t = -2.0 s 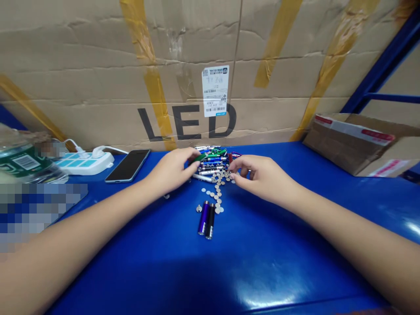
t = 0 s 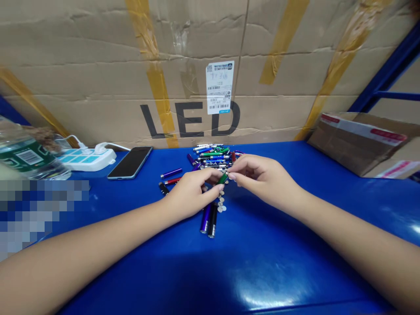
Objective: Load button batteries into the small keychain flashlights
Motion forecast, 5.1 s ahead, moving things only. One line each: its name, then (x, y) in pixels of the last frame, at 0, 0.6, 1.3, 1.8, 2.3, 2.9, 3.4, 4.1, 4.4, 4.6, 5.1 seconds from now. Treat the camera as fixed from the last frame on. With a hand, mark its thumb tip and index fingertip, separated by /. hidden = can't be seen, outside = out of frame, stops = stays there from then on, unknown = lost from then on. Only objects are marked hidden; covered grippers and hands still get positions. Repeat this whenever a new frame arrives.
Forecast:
green keychain flashlight: (222, 179) (222, 179) (221, 177) (220, 180) (213, 173) (215, 179) (217, 181) stops
left hand: (223, 186)/(226, 182) (221, 186)/(224, 180) (204, 174)/(201, 166) (206, 176)/(206, 167) (217, 179)/(219, 172) (219, 185)/(222, 179) (220, 187)/(225, 183) (219, 186)/(223, 176) (219, 187)/(223, 176) (219, 186)/(224, 177) (220, 187)/(225, 180)
right hand: (230, 174)/(229, 175) (230, 181)/(226, 181) (232, 177)/(233, 179) (229, 180)/(230, 181) (230, 178)/(227, 170) (232, 181)/(231, 184) (226, 179)/(226, 182) (225, 209)/(224, 209) (227, 207)/(224, 211) (228, 205)/(229, 209) (228, 187)/(232, 190)

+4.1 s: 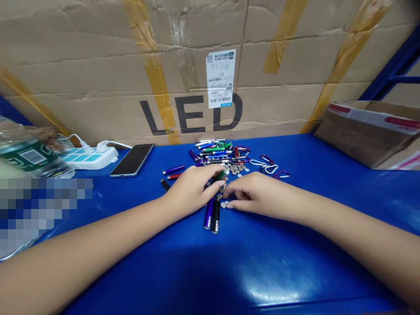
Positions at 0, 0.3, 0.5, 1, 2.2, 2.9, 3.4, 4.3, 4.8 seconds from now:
right hand: (230, 205)/(228, 205) (232, 202)/(228, 207) (232, 201)/(233, 204) (232, 182)/(237, 185) (238, 178)/(230, 175) (238, 178)/(230, 175) (230, 193)/(229, 191) (231, 174)/(232, 172) (229, 175)/(221, 165)

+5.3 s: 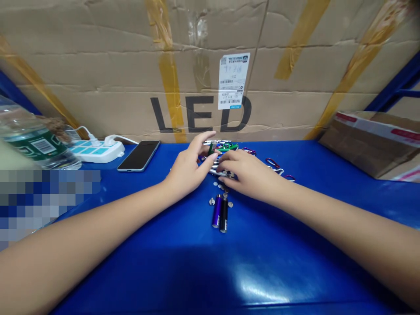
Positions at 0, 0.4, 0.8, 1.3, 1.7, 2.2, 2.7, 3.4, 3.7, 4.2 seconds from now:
green keychain flashlight: (212, 149) (210, 141) (230, 170) (232, 177) (234, 181) (234, 178) (237, 183) (239, 181) (231, 180) (236, 184)
silver flashlight end cap: hidden hidden (244, 165) (240, 176) (241, 181) hidden hidden hidden (237, 180) (243, 184)
left hand: (214, 154)/(215, 134) (213, 149)/(215, 133) (230, 176)/(238, 167) (234, 181)/(240, 174) (234, 186)/(237, 181) (231, 182)/(230, 181) (232, 185)/(234, 180) (235, 186)/(235, 179) (236, 184)/(241, 183) (241, 185)/(240, 187)
right hand: (220, 176)/(217, 174) (202, 171)/(196, 166) (247, 166)/(247, 168) (244, 177)/(242, 177) (244, 181)/(243, 186) (239, 179)/(240, 186) (240, 180)/(249, 198) (243, 175)/(247, 199) (243, 181)/(243, 185) (244, 183)/(253, 189)

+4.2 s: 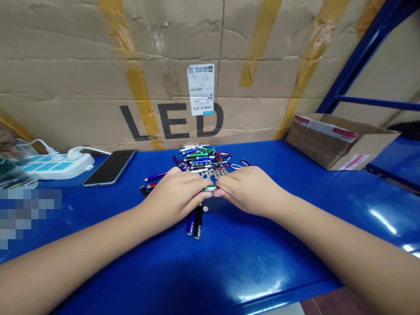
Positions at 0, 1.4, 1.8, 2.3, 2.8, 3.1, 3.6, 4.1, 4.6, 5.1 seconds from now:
green keychain flashlight: (208, 189) (184, 171) (187, 178) (183, 168) (183, 169) (190, 177) (191, 173) (192, 171) (185, 150) (200, 163)
silver flashlight end cap: (215, 188) (195, 166) (198, 173) hidden hidden hidden hidden hidden (200, 149) hidden
green carabiner clip: hidden (215, 162) (209, 183) (206, 172) (203, 168) (202, 166) (203, 164) (203, 162) (210, 148) hidden
left hand: (211, 190)/(213, 191) (199, 169)/(201, 168) (205, 174)/(204, 183) (201, 167)/(200, 177) (201, 167)/(197, 179) (205, 177)/(202, 189) (204, 175)/(200, 182) (203, 173)/(200, 182) (185, 154)/(187, 153) (176, 167)/(175, 169)
right hand: (214, 188)/(225, 192) (218, 157)/(220, 158) (206, 184)/(214, 180) (204, 174)/(212, 176) (203, 171)/(213, 181) (207, 163)/(216, 184) (205, 158)/(219, 184) (206, 161)/(216, 186) (210, 150)/(221, 167) (203, 151)/(208, 156)

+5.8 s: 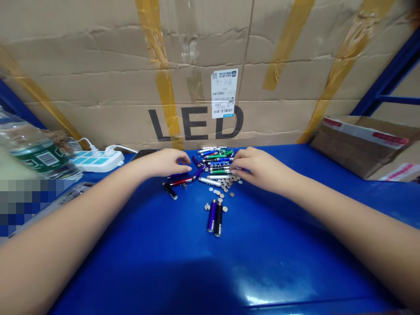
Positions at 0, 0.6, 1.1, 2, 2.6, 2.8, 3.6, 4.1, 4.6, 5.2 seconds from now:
purple keychain flashlight: (196, 162) (204, 155) (210, 182) (220, 177) (221, 175) (221, 176) (230, 174) stops
left hand: (191, 170)/(190, 168) (205, 163)/(204, 159) (218, 188)/(220, 181) (218, 188)/(222, 181) (211, 177)/(224, 170) (213, 175)/(223, 170) (213, 179)/(225, 160) (217, 184)/(225, 175) (217, 185)/(223, 176) (217, 186)/(222, 181)
right hand: (232, 170)/(232, 172) (235, 184)/(232, 184) (232, 196)/(231, 197) (230, 173)/(225, 177) (230, 175)/(223, 171) (227, 179)/(219, 175) (224, 185)/(225, 185) (227, 181)/(228, 181) (225, 176)/(227, 178) (224, 178)/(225, 176)

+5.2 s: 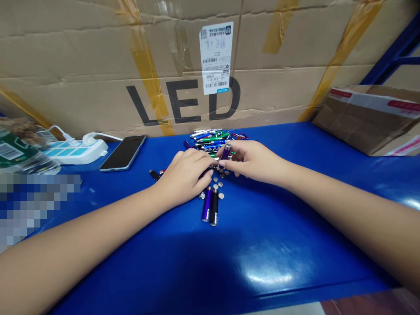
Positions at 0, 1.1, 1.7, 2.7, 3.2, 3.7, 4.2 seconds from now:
purple keychain flashlight: (225, 155) (214, 162) (204, 156) (211, 163) stops
left hand: (211, 172)/(217, 165) (210, 166)/(214, 156) (206, 159)/(208, 156) (211, 167)/(211, 163) stops
right hand: (218, 162)/(220, 160) (218, 158)/(213, 147) (228, 174)/(228, 177) (225, 164)/(224, 159) (226, 176)/(223, 179) (225, 163)/(223, 160) (220, 165)/(216, 160)

